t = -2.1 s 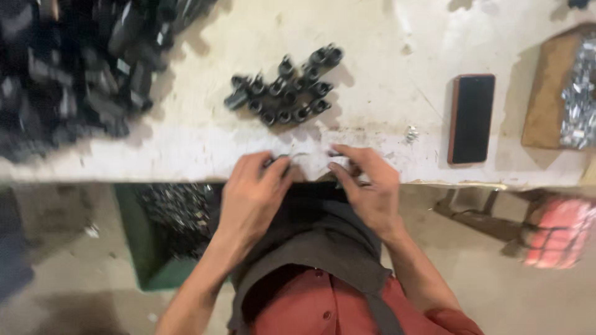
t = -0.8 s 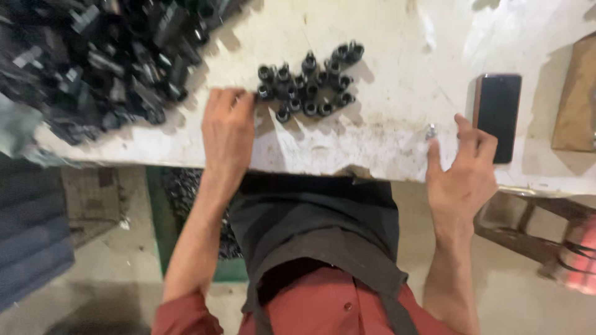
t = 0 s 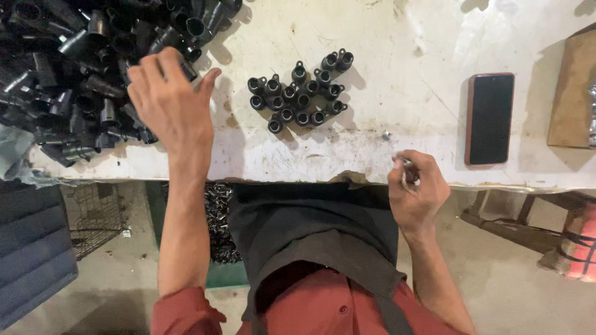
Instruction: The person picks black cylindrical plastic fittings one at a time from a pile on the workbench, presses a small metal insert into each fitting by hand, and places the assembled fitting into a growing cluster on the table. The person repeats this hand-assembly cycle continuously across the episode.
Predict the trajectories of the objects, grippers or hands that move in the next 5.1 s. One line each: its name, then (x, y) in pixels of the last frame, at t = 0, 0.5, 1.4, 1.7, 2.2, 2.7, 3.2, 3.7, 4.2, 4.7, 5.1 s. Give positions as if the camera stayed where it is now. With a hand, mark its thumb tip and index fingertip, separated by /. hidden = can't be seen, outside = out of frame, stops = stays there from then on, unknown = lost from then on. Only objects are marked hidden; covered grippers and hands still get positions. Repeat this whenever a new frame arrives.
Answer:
black plastic fitting: (182, 65) (300, 169) (298, 167) (303, 166) (260, 113) (265, 116) stops
black plastic fitting: hidden hidden hidden hidden hidden (220, 116) (312, 169) (318, 164) (291, 161) (300, 157) (310, 158)
small metal insert: (398, 159) (321, 162) (299, 166) hidden hidden hidden hidden hidden hidden hidden hidden
small metal insert: (386, 136) (386, 136) (386, 136) (386, 136) (384, 138) (382, 141) (318, 166) (321, 166) (327, 158) (333, 151) (337, 145)
left hand: (214, 84)/(177, 69) (317, 169)/(297, 157) (303, 179)/(301, 153) (300, 178)/(298, 156) (247, 136)/(245, 110) (224, 127)/(204, 115) (314, 180)/(310, 155) (311, 178)/(313, 155) (294, 172)/(289, 150) (302, 170)/(294, 146) (309, 169)/(304, 145)
right hand: (398, 157)/(402, 150) (332, 170)/(335, 162) (313, 171)/(310, 164) (312, 180)/(307, 173) (369, 144)/(381, 130) (380, 150)/(385, 139) (328, 175)/(333, 168) (326, 170)/(332, 151) (344, 156)/(347, 146) (332, 149)/(330, 140) (349, 156)/(342, 139)

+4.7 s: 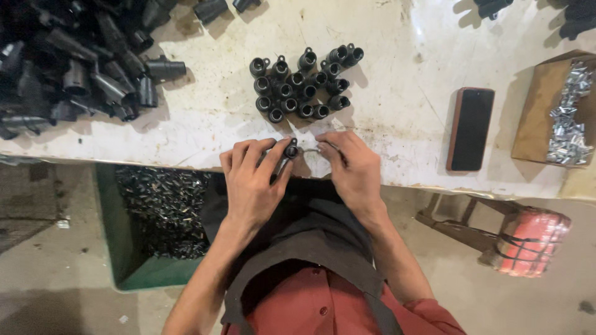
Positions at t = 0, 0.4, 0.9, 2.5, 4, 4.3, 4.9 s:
black plastic fitting: (291, 151) (300, 152) (304, 153) hidden hidden hidden hidden
black plastic fitting: hidden hidden hidden outside (309, 157) (311, 156) (279, 131)
handful of small metal inserts: hidden hidden hidden (573, 105) (391, 125) stops
left hand: (290, 165)/(286, 139) (297, 163)/(296, 139) (301, 163)/(300, 140) outside (307, 168)/(305, 146) (303, 169)/(305, 146) unknown
right hand: (323, 146)/(322, 136) (339, 154)/(336, 136) (322, 155)/(327, 149) (573, 88)/(558, 106) (320, 162)/(318, 154) (325, 169)/(329, 154) (313, 164)/(308, 153)

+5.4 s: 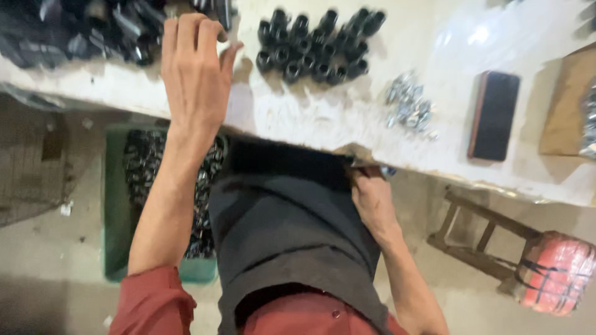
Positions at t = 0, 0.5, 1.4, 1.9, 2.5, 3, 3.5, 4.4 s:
black plastic fitting: (222, 19) (283, 133) (288, 128) hidden hidden hidden hidden hidden
black plastic fitting: hidden hidden hidden (175, 59) (310, 136) (285, 119) hidden hidden
black plastic fitting: hidden hidden hidden hidden hidden hidden (203, 29) (319, 120)
left hand: (234, 46)/(219, 28) (296, 120)/(280, 109) (286, 138)/(285, 111) (191, 75)/(170, 52) (310, 152)/(308, 123) (287, 134)/(281, 104) (206, 59)/(185, 22) (321, 138)/(318, 116)
right hand: (351, 174)/(347, 163) (353, 192)/(348, 180) (350, 155)/(371, 131) (373, 149)/(381, 135) (325, 144)/(320, 136) (353, 139)/(365, 114) (386, 124)/(382, 101) (385, 142)/(389, 123)

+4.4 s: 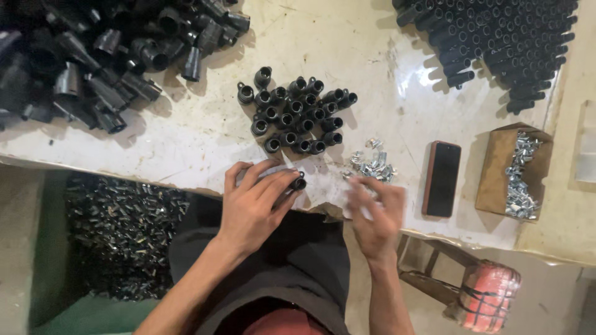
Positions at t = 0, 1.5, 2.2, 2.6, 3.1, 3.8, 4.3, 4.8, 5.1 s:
black plastic fitting: (297, 183) (250, 129) stops
black plastic fitting: hidden hidden hidden hidden hidden (193, 31) (277, 183) (296, 180) (239, 163)
small metal insert: hidden (338, 176) (281, 182) (271, 185) hidden hidden hidden hidden hidden
left hand: (295, 192)/(294, 173) (218, 136)/(217, 106) (276, 198)/(274, 174) (272, 198)/(267, 177) (273, 199)/(268, 174) (203, 64)/(187, 13) (283, 189)/(278, 169) (294, 191)/(291, 170) (254, 170)/(243, 152)
right hand: (352, 195)/(357, 180) (337, 186)/(337, 175) (290, 191)/(289, 179) (286, 198)/(278, 189) (293, 194)/(299, 178) (345, 170)/(352, 161) (282, 158)/(282, 155) (308, 191)/(304, 182) (331, 191)/(347, 178)

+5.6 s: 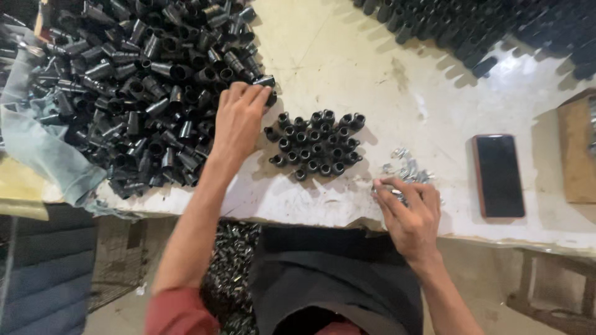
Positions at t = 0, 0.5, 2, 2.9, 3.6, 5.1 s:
black plastic fitting: (269, 97) (260, 112) hidden hidden hidden hidden
black plastic fitting: hidden hidden (237, 107) (325, 210) hidden hidden
left hand: (265, 111)/(265, 89) (247, 135)/(249, 115) (243, 138)/(246, 111) (325, 221)/(327, 195) (268, 168)/(266, 150) unknown
right hand: (377, 197)/(377, 182) (382, 196)/(382, 184) (390, 192)/(381, 176) (336, 216)/(334, 209) (386, 183)/(396, 156) (332, 228)/(326, 219)

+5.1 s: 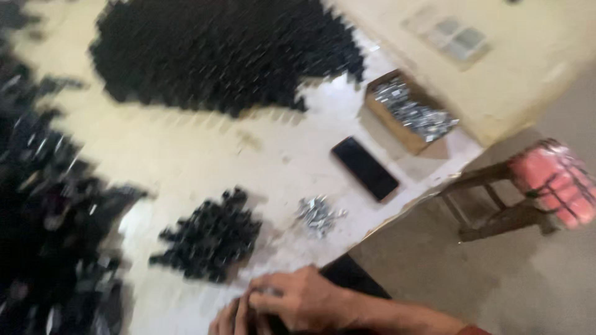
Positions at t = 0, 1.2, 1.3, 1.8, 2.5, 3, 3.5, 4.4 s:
black plastic fitting: hidden (153, 321) (215, 314) (237, 311) (169, 292) stops
black plastic fitting: hidden (113, 318) (113, 318) (113, 318) (113, 318) (142, 327) (248, 303) (190, 294)
small metal insert: hidden (280, 239) (284, 246) (245, 301) hidden hidden hidden hidden
small metal insert: hidden hidden hidden hidden (274, 243) (285, 247) (244, 298) hidden
right hand: (270, 306)/(258, 302) (286, 246)/(283, 240) (285, 254)/(281, 245) (257, 306)/(248, 300) (284, 252)/(272, 242) (290, 256)/(283, 249) (261, 304)/(251, 300) (300, 245)/(294, 237)

